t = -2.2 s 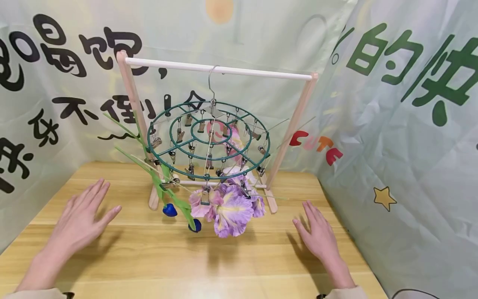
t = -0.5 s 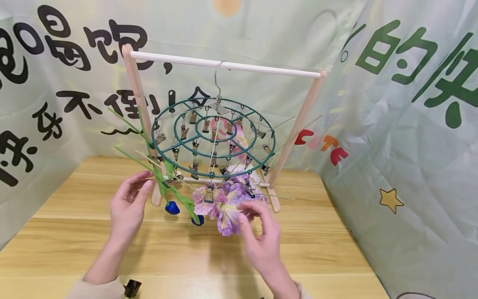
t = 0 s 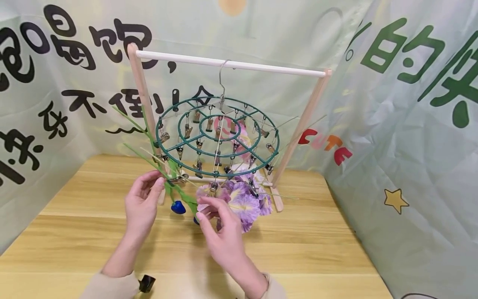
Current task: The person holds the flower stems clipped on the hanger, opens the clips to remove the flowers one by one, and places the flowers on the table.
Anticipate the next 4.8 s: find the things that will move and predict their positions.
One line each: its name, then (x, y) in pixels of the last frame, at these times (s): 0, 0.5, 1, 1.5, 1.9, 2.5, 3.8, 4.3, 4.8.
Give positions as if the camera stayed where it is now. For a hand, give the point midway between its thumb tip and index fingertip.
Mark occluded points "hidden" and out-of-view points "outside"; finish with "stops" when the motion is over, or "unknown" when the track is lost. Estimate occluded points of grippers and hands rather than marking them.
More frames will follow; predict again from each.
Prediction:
right hand: (201, 207) (188, 192) (184, 182) (179, 179) (180, 180) (179, 181) (180, 180) stops

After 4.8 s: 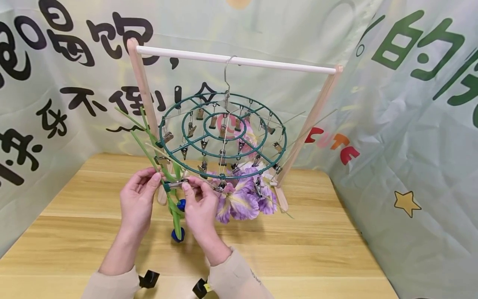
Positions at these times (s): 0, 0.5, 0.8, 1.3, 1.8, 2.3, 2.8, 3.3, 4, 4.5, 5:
blue tulip: (170, 194) (169, 195) (163, 199) (147, 206) (135, 205) (118, 216) (109, 221) (105, 226) (107, 231) (105, 233) (85, 246)
left hand: (162, 173) (160, 174) (154, 175) (143, 175) (135, 170) (129, 180) (122, 189) (121, 195) (122, 204) (122, 205) (123, 201)
right hand: (187, 181) (191, 187) (193, 189) (194, 189) (194, 188) stops

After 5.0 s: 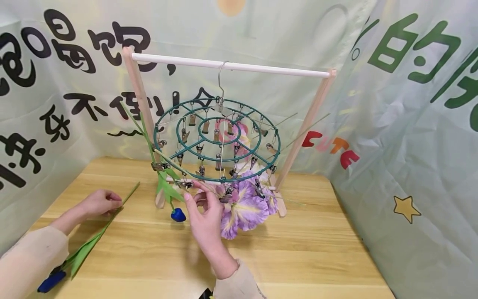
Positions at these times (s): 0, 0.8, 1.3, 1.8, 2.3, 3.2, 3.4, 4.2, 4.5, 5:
left hand: (122, 203) (134, 160) (138, 146) (143, 148) (146, 148) (148, 153) (149, 155) stops
right hand: (192, 188) (193, 194) (166, 195) (167, 174) (163, 169) (163, 168) (165, 169) stops

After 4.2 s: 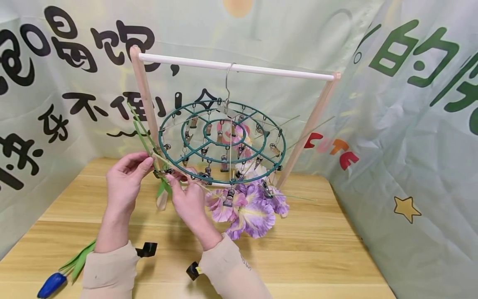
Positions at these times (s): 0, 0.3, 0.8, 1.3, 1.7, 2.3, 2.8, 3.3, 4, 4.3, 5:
blue tulip: (161, 174) (160, 175) (159, 176) (156, 178) (154, 177) (142, 181) (129, 192) (123, 203) (120, 218) (121, 221) (119, 222)
left hand: (154, 157) (154, 157) (152, 158) (150, 158) (148, 157) (141, 153) (129, 158) (137, 165) (141, 187) (142, 193) (139, 199)
right hand: (172, 172) (174, 172) (172, 171) (172, 171) (176, 171) (182, 179) (192, 184) (203, 187) (206, 189) stops

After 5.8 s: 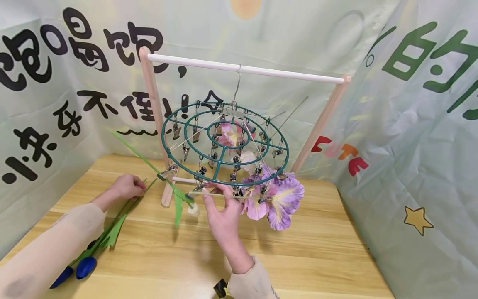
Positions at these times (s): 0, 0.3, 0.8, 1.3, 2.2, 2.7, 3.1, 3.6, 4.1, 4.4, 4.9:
blue tulip: (119, 221) (88, 247) stops
white tulip: (164, 179) (164, 179) (164, 179) (159, 174) (156, 179) (163, 184) (166, 186) (167, 188) stops
left hand: (145, 193) (150, 181) (145, 153) (155, 145) (153, 162) (163, 167) (167, 167) stops
right hand: (208, 189) (205, 188) (198, 185) (186, 184) (172, 169) (180, 179) (182, 183) stops

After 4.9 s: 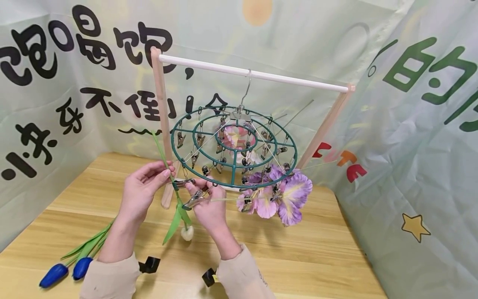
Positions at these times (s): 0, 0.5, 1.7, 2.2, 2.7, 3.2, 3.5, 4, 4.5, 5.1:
white tulip: (176, 189) (172, 193) (149, 194) (141, 208) (141, 216) (141, 218) (140, 218) stops
left hand: (173, 169) (168, 167) (159, 158) (160, 177) (161, 190) (159, 194) (158, 196) (158, 197) (161, 182) (161, 169)
right hand: (191, 185) (198, 187) (214, 186) (216, 187) (216, 188) (215, 188) (215, 188) (215, 188) (213, 188) (207, 188)

